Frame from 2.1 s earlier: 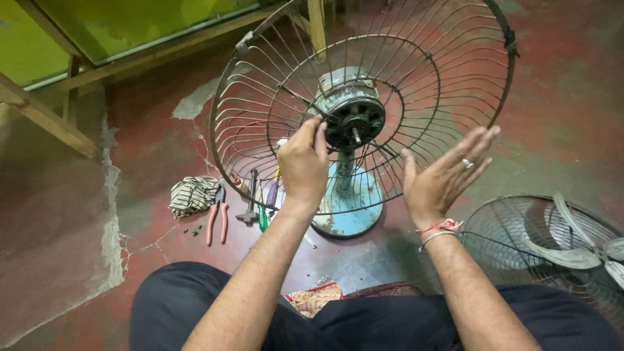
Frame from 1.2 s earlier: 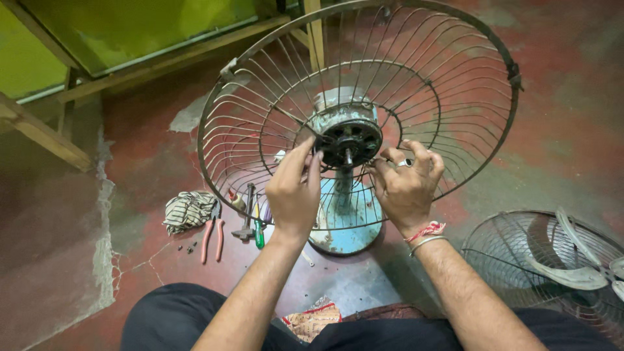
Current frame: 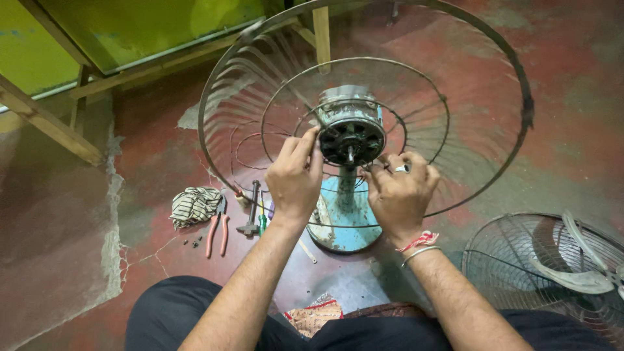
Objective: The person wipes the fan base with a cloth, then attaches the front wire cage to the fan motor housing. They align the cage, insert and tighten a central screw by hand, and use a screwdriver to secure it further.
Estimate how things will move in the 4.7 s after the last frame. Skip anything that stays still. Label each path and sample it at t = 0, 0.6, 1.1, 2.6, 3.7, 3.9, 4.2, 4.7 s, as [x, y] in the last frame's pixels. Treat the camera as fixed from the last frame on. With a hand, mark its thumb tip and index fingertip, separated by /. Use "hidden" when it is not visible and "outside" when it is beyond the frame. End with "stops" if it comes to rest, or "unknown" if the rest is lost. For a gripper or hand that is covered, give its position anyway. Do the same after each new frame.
wire fan cage with rim clips: [363, 113] [404, 122] [407, 122] [354, 147] [361, 123] [362, 124] [360, 125] [360, 138]
left hand: [317, 145]/[317, 128] [324, 149]/[314, 135] [306, 144]/[289, 123] [314, 110]/[302, 103] [312, 154]/[274, 103] [313, 154]/[271, 105] [326, 164]/[269, 112] [316, 167]/[271, 124]
right hand: [365, 175]/[371, 166] [352, 173]/[361, 175] [346, 173]/[352, 177] [370, 172]/[387, 160] [382, 138]/[380, 125] [382, 137]/[378, 124] [382, 137]/[378, 124] [383, 147]/[379, 132]

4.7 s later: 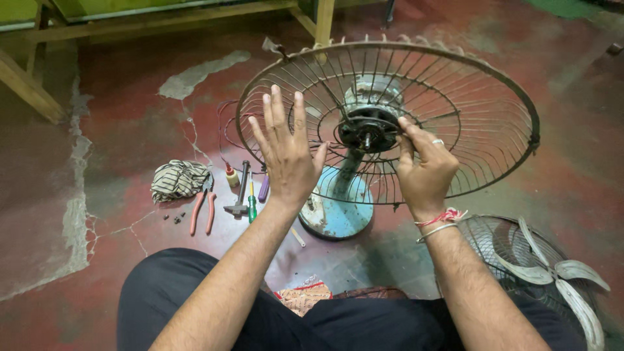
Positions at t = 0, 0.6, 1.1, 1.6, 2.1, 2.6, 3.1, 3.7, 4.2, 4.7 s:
wire fan cage with rim clips: [384, 123] [372, 136] stops
small dark screw: hidden hidden hidden hidden [169, 217] [183, 210] [175, 192] [284, 164] [444, 173] [429, 172]
left hand: [328, 147]/[296, 95] [310, 150]/[297, 124] [301, 178]/[299, 172] [286, 172]/[285, 161] [168, 181]/[164, 177] [186, 215]/[179, 208] [179, 192]/[177, 188] [281, 163]/[285, 160] [404, 160]/[404, 154] [360, 178]/[357, 173]
right hand: [402, 135]/[403, 119] [388, 151]/[398, 150] [350, 175]/[355, 177] [290, 174]/[290, 162] [213, 202]/[210, 194] [193, 210]/[194, 203] [198, 200]/[199, 193] [287, 170]/[288, 160] [447, 178]/[447, 170] [432, 178]/[432, 170]

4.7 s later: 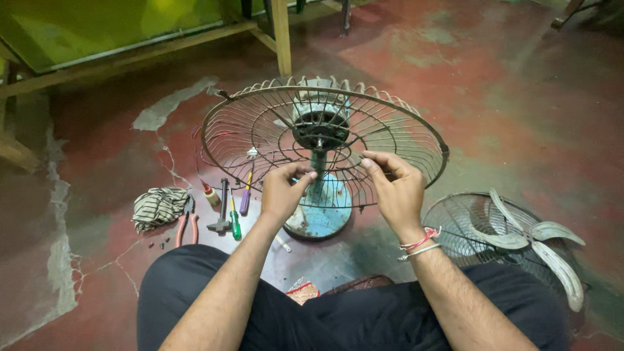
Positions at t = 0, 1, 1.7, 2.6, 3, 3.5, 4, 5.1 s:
wire fan cage with rim clips: [324, 142] [330, 143] [332, 148] [330, 112] [331, 104] [332, 104] [335, 107] [330, 102]
small dark screw: [362, 158] [364, 146] [351, 156] [346, 128] [344, 122] [343, 121] [345, 123] [298, 125]
left hand: [313, 175]/[312, 171] [301, 151]/[290, 157] [294, 152]/[293, 151] [290, 129]/[285, 121] [298, 134]/[288, 117] [331, 159]/[284, 123] [322, 154]/[291, 115] [319, 144]/[287, 113]
right hand: [366, 163]/[366, 156] [366, 145]/[367, 147] [351, 154]/[352, 156] [348, 125]/[353, 128] [346, 121]/[351, 123] [344, 120]/[351, 124] [345, 121]/[352, 125] [302, 128]/[305, 123]

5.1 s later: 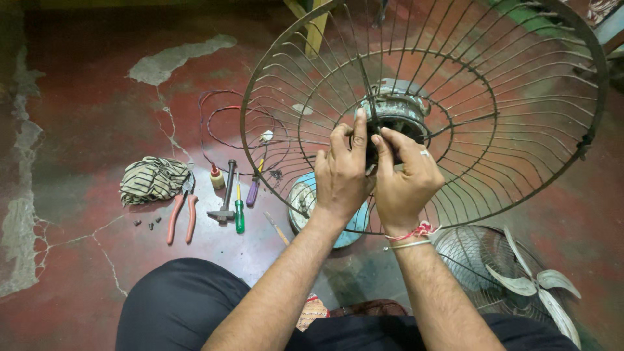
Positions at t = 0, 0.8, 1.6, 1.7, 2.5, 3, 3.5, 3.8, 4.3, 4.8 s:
left hand: [378, 156]/[359, 111] [374, 151]/[359, 109] [366, 149]/[361, 108] stops

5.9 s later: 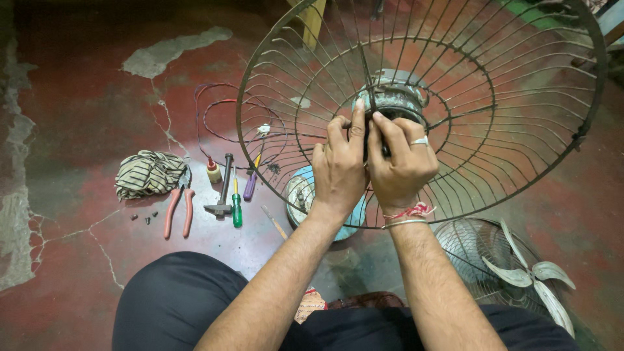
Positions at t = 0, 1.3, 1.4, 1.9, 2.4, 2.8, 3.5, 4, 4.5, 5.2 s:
wire fan cage with rim clips: [413, 103] [397, 110] [400, 111] [373, 158] stops
small dark screw: [154, 214] [154, 214] [154, 214] [154, 214] [154, 214] [154, 214] [154, 213] [177, 201] [281, 227] [335, 261]
small dark screw: [147, 220] [147, 220] [147, 220] [147, 220] [147, 220] [147, 220] [153, 219] [162, 205] hidden hidden
left hand: [363, 141]/[358, 102] [371, 157]/[355, 107] [372, 164]/[362, 112] [297, 155]/[288, 145] [167, 179]/[163, 174] [135, 203]/[130, 206] [162, 223]/[150, 222] [166, 205]/[164, 205] [276, 215]/[268, 208] [322, 245]/[320, 245]
right hand: [372, 123]/[379, 117] [388, 160]/[396, 151] [387, 162]/[398, 152] [368, 172]/[376, 172] [227, 211]/[226, 203] [183, 216]/[182, 208] [167, 215]/[160, 207] [184, 204]/[185, 199] [290, 235]/[288, 227] [335, 264]/[334, 257]

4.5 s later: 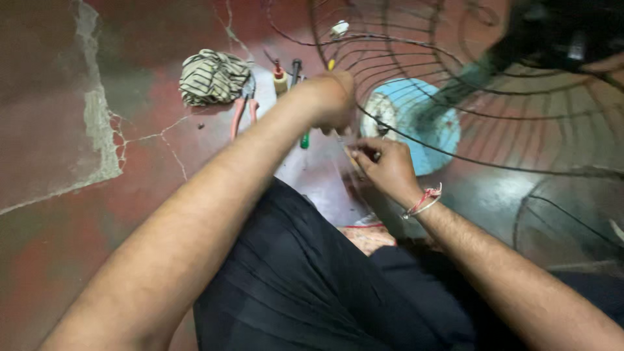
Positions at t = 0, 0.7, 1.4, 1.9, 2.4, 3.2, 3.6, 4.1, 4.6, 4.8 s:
wire fan cage with rim clips: [487, 63] [487, 63] [487, 63] [487, 63] [457, 4] outside outside [471, 7] [474, 6] [480, 5]
small dark screw: [348, 146] [404, 189] [406, 178] [512, 122] [582, 91] outside outside outside outside outside
left hand: [342, 133]/[333, 124] [389, 171]/[387, 171] [399, 178]/[396, 151] [450, 108]/[440, 88] [477, 65]/outside [472, 40]/outside [484, 19]/outside [476, 49]/outside [479, 37]/outside [472, 45]/outside
right hand: [357, 156]/[355, 148] [403, 192]/[402, 185] [408, 183]/[403, 173] [501, 125]/[506, 113] [564, 96]/[569, 86] outside outside outside outside outside

